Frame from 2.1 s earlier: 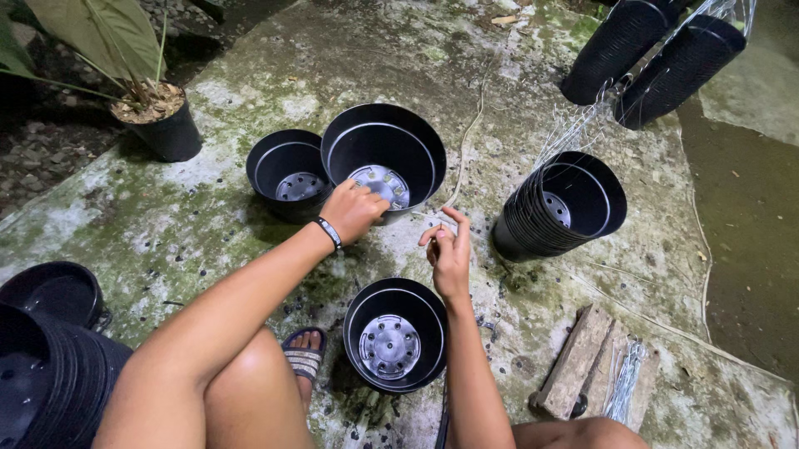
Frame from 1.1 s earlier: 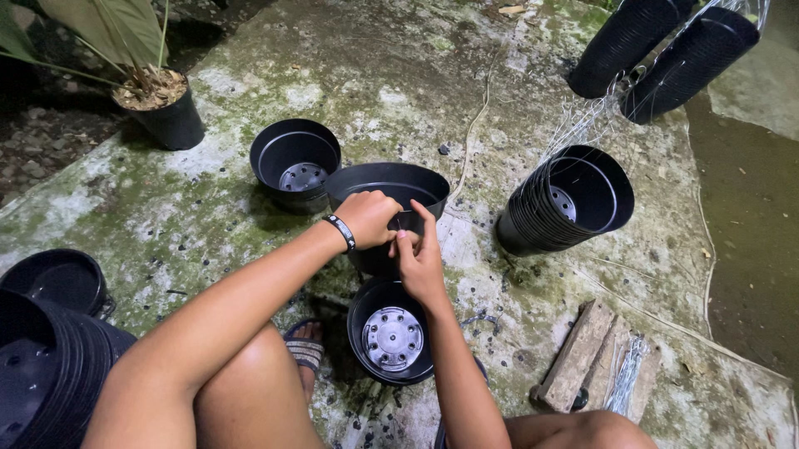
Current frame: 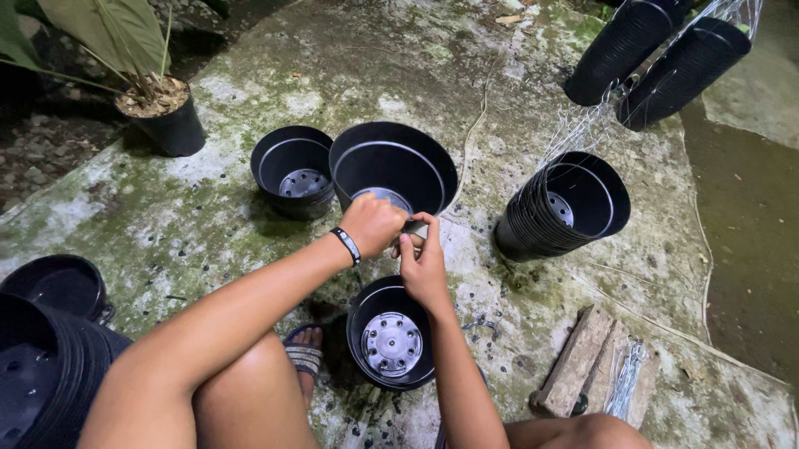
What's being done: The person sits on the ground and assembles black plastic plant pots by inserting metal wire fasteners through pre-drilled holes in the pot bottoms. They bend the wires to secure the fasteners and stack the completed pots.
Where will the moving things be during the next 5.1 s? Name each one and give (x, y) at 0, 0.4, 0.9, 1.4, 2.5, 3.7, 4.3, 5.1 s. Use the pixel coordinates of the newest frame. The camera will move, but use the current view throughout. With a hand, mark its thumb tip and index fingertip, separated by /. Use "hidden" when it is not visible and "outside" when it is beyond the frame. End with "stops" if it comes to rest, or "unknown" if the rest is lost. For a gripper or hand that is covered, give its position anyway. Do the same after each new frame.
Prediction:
black plastic plant pot: (393, 177) (395, 180) (395, 191) (398, 181) (397, 190) (392, 169) (398, 159) (411, 146)
small pointed awl tool: (406, 239) (410, 236) (411, 231) (411, 231) (412, 229) (411, 234) (422, 232) (427, 233)
left hand: (401, 237)/(396, 225) (403, 235)/(394, 226) (396, 236)/(393, 221) (396, 233)/(393, 218) (397, 234)/(392, 219) (395, 224)/(392, 224) (409, 225)/(403, 225) (413, 222)/(407, 225)
right hand: (402, 236)/(411, 218) (406, 234)/(414, 219) (408, 232)/(411, 217) (409, 232)/(411, 214) (409, 232)/(411, 211) (408, 233)/(412, 220) (417, 230)/(424, 220) (419, 230)/(426, 223)

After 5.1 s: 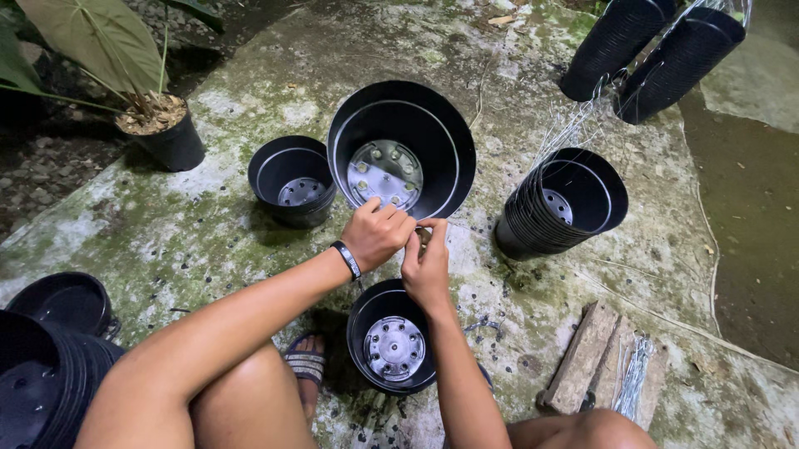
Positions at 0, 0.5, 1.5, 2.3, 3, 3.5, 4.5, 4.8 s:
black plastic plant pot: (402, 151) (385, 151) (372, 187) (405, 338) (397, 341) stops
black plastic plant pot: (292, 176) (292, 176) (292, 176) (292, 176) (288, 166) (285, 170) (298, 223) (309, 226)
short stack of black plastic pots: (297, 216) (297, 216) (297, 216) (297, 216) (304, 212) (308, 210) (292, 260) (294, 255)
small pointed awl tool: (421, 237) (413, 237) (438, 241) (462, 231) (418, 251) (417, 254) (415, 252) (416, 237)
left hand: (406, 226)/(401, 230) (397, 219)/(396, 220) (399, 224)/(387, 212) (409, 413)/(411, 395) (314, 215)/(304, 189) (303, 210)/(301, 209) (335, 260)/(329, 255) (334, 228)/(325, 220)
right hand: (413, 234)/(420, 227) (403, 231)/(433, 206) (444, 223)/(429, 233) (469, 220)/(462, 225) (416, 247)/(419, 248) (415, 249)/(417, 255) (417, 246)/(418, 249) (401, 232)/(408, 226)

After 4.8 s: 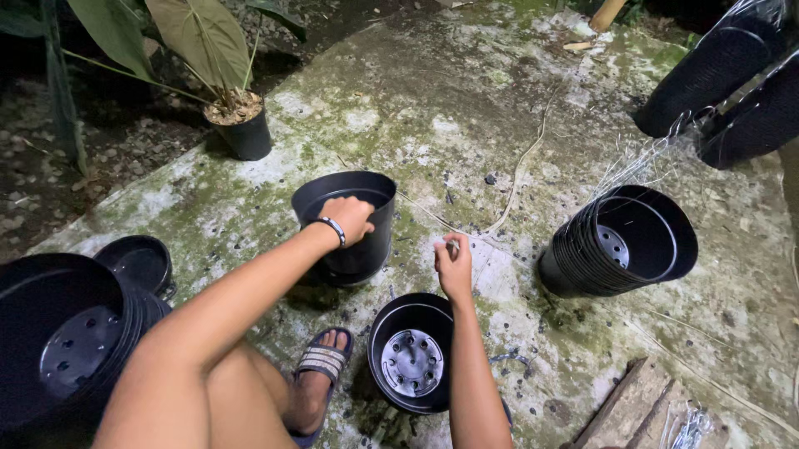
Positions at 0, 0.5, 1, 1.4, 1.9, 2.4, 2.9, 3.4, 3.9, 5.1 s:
black plastic plant pot: (346, 224) (415, 252) (422, 250) (432, 259) (427, 255) (414, 243) (412, 241) (413, 242) (426, 188) (438, 170)
small pointed awl tool: (451, 249) (442, 242) (473, 251) (482, 260) (486, 257) (442, 247) (442, 246) (442, 247) (443, 253) (450, 256)
left hand: (372, 230)/(365, 220) (409, 251)/(407, 229) (421, 257)/(421, 227) (415, 267)/(418, 225) (431, 257)/(431, 230) (425, 250)/(421, 225) (427, 251)/(423, 224) (426, 252)/(422, 225) (428, 245)/(419, 238) (431, 243)/(429, 246)
right hand: (437, 243)/(444, 238) (434, 237)/(440, 238) (472, 242)/(480, 221) (474, 251)/(472, 256) (487, 247)/(505, 223) (440, 244)/(457, 214) (442, 245)/(456, 215) (442, 245)/(454, 216) (443, 250)/(449, 236) (445, 249)/(453, 242)

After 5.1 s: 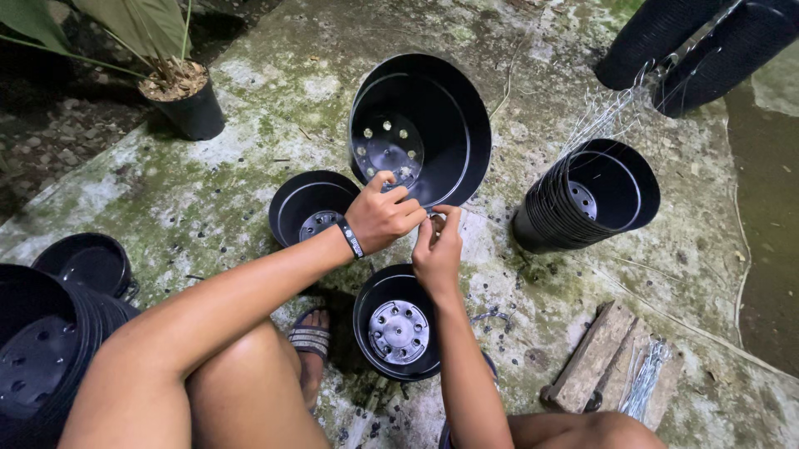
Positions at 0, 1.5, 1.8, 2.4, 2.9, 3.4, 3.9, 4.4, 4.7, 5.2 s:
black plastic plant pot: (418, 133) (369, 172) (385, 189) (418, 206) (431, 206) (379, 186) (387, 196) stops
small pointed awl tool: (432, 226) (423, 236) (416, 231) (474, 231) (523, 229) (435, 235) (409, 224) stops
left hand: (412, 214)/(411, 218) (388, 197)/(384, 179) (396, 219)/(392, 198) (347, 239)/(387, 175) (366, 220)/(375, 202) (384, 222)/(385, 204) (393, 230)/(395, 209) stops
right hand: (427, 220)/(435, 212) (427, 217)/(416, 220) (408, 227)/(420, 204) (467, 227)/(467, 231) (526, 210)/(531, 193) (434, 223)/(431, 199) (408, 225)/(418, 194) stops

